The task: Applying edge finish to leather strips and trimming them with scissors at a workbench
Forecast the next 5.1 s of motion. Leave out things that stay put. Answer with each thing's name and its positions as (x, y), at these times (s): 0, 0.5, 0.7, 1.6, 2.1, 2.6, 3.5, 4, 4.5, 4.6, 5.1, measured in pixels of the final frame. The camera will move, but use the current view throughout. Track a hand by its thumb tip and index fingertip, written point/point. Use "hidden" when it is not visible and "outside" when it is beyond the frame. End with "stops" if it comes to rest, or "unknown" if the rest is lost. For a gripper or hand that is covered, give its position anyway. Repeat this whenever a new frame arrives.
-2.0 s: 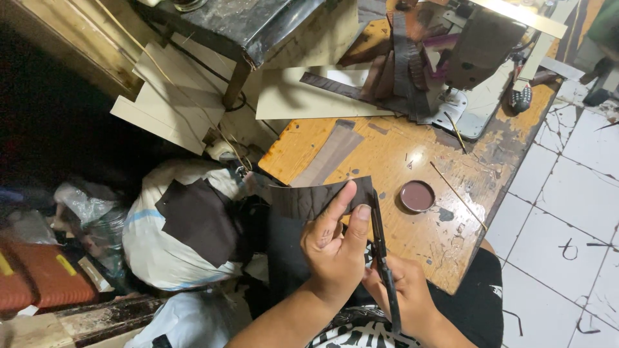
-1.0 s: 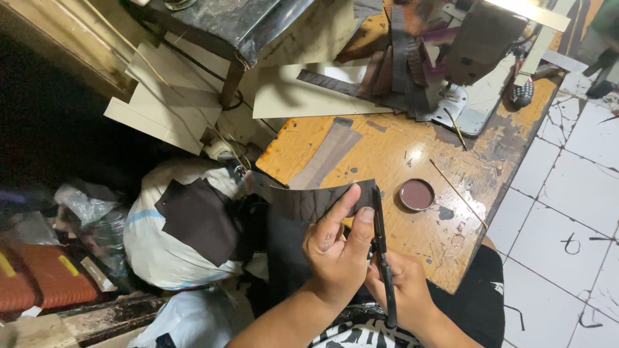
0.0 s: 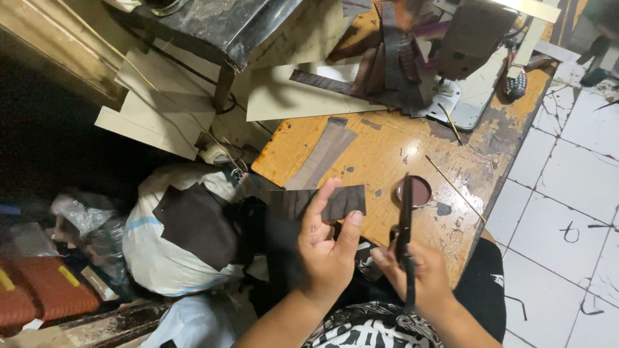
black metal scissors: (405, 232) (504, 163) (490, 144) (489, 138) stops
dark brown leather strip: (309, 204) (299, 211) (292, 205) (321, 198) (332, 200) (359, 198) (368, 205) (365, 203) (367, 206) (368, 207) (360, 204)
thin wooden applicator stick: (456, 189) (456, 189) (456, 189) (452, 196) (447, 205) (437, 222) (415, 245) (410, 244) (421, 230) (423, 229) (446, 211)
left hand: (354, 218)/(332, 186) (321, 228)/(313, 208) (319, 231)/(311, 207) (330, 216)/(317, 192) (335, 217)/(326, 195) (356, 213)/(355, 193) (363, 221)/(365, 201) (360, 220)/(362, 199) (361, 222)/(363, 202) (362, 222)/(364, 202) (357, 220)/(356, 199)
right hand: (377, 254)/(394, 269) (498, 175)/(521, 176) (488, 160)/(506, 154) (465, 210)/(459, 196) (462, 212)/(457, 212) (460, 240)/(460, 228) (430, 255)/(429, 242) (423, 257)/(424, 245) (430, 246)/(431, 235) (430, 245)/(431, 234) (457, 227)/(457, 222)

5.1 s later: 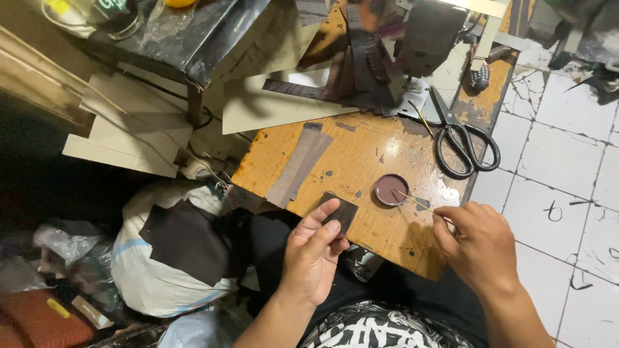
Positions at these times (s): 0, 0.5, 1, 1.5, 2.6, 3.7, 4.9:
thin wooden applicator stick: (426, 207) (426, 207) (425, 210) (400, 238) (397, 246) (426, 211) (390, 263)
left hand: (337, 224)/(336, 203) (334, 223)/(332, 202) (339, 222)/(338, 201) (342, 228)/(342, 205) (343, 228)/(344, 205) (333, 224)/(326, 200) (332, 237)/(338, 198)
right hand: (438, 221)/(438, 216) (440, 219)/(441, 218) (446, 232)/(444, 222) (414, 254)/(413, 241) (411, 257)/(409, 244) (436, 223)/(436, 220) (406, 273)/(402, 262)

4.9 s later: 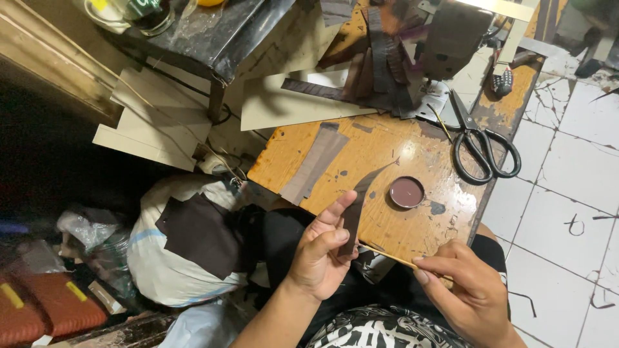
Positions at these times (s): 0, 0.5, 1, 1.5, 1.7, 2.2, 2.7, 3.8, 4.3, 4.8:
dark brown leather strip: (355, 205) (357, 206) (356, 206) (360, 207) (361, 207) (356, 208) (351, 208) (349, 215) (359, 222) (358, 223)
thin wooden applicator stick: (403, 261) (399, 268) (401, 273) (406, 250) (402, 265) (398, 264) (400, 256) (440, 220) (411, 241) (406, 253)
right hand: (420, 273)/(416, 261) (414, 279)/(412, 267) (413, 282)/(411, 267) (419, 267)/(418, 255) (413, 276)/(413, 263) (406, 274)/(406, 263) (420, 269)/(419, 255) (460, 236)/(456, 232) (431, 256)/(428, 246) (422, 264)/(419, 254)

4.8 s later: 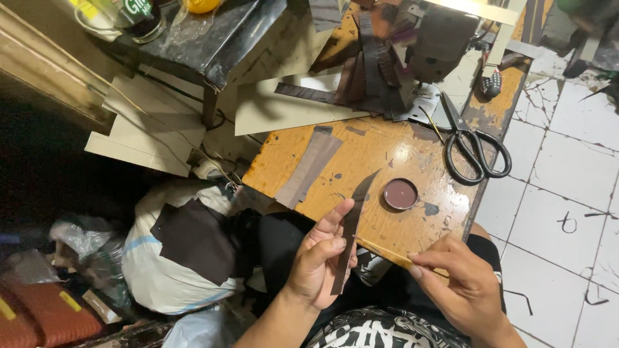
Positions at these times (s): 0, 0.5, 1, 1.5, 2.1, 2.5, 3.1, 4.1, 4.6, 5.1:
dark brown leather strip: (351, 226) (350, 228) (347, 224) (349, 230) (344, 234) (348, 241) (346, 242) (346, 254) (345, 258) (345, 265)
thin wooden applicator stick: (399, 255) (398, 252) (387, 283) (394, 273) (424, 208) (435, 210) (434, 211) (404, 252) (402, 263) (412, 259)
left hand: (343, 243)/(351, 204) (342, 244)/(350, 205) (340, 241)/(346, 203) (341, 247)/(349, 206) (338, 243)/(344, 209) (341, 237)/(342, 205) (340, 230)/(342, 202) (344, 244)/(352, 207) (342, 248)/(351, 208) (342, 255)/(350, 213)
right hand: (415, 266)/(412, 256) (409, 264)/(408, 256) (399, 289)/(396, 279) (402, 282)/(399, 271) (436, 231)/(437, 225) (447, 224)/(450, 222) (447, 224)/(451, 225) (421, 263)/(421, 250) (415, 273)/(416, 261) (428, 269)/(426, 258)

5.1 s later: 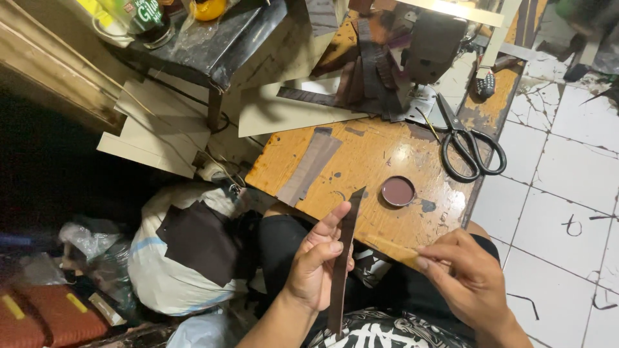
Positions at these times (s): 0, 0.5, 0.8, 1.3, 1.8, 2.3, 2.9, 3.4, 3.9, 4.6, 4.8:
dark brown leather strip: (342, 257) (331, 262) (328, 257) (342, 251) (347, 256) (343, 256) (338, 253) (338, 253) (339, 252) (337, 248) (336, 247)
thin wooden applicator stick: (406, 250) (433, 207) (430, 207) (431, 208) (412, 236) (404, 235) (398, 244) (399, 242) (395, 243) (394, 253) (421, 202)
left hand: (339, 246)/(347, 207) (327, 251)/(331, 214) (324, 247)/(327, 210) (338, 232)/(342, 200) (349, 238)/(357, 200) (345, 238)/(354, 201) (339, 235)/(349, 199) (339, 236)/(349, 200) (340, 236)/(349, 199) (336, 230)/(343, 195) (335, 229)/(341, 194)
right hand: (422, 260)/(420, 249) (444, 218)/(446, 217) (442, 220)/(444, 218) (454, 225)/(451, 224) (433, 248)/(428, 237) (421, 250)/(418, 240) (411, 256)/(409, 248) (410, 252)/(409, 245) (408, 254)/(405, 248) (408, 261)/(405, 253) (438, 224)/(439, 219)

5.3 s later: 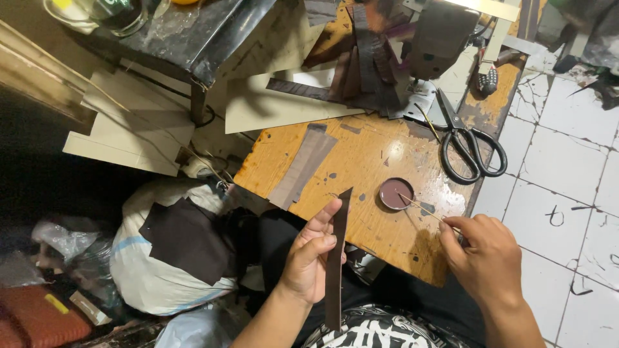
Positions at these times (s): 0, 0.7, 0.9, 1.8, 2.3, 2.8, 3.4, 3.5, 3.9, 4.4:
dark brown leather strip: (335, 257) (335, 260) (335, 262) (336, 274) stops
thin wooden applicator stick: (432, 215) (436, 215) (437, 217) (403, 240) (404, 243) (405, 235) (405, 227) (407, 227) (403, 229) (394, 246)
left hand: (334, 239)/(339, 204) (334, 242)/(341, 204) (335, 243)/(343, 205) (338, 256)/(349, 213) (340, 257)/(350, 214) (340, 258)/(350, 214) (338, 260)/(349, 215) (338, 260)/(349, 216) (338, 261)/(349, 217) (336, 256)/(346, 212)
right hand: (445, 227)/(446, 224) (460, 232)/(458, 230) (459, 233)/(458, 231) (425, 258)/(425, 245) (421, 258)/(421, 248) (422, 256)/(421, 244) (423, 248)/(424, 243) (424, 249)/(426, 242) (421, 248)/(420, 241) (409, 263)/(408, 256)

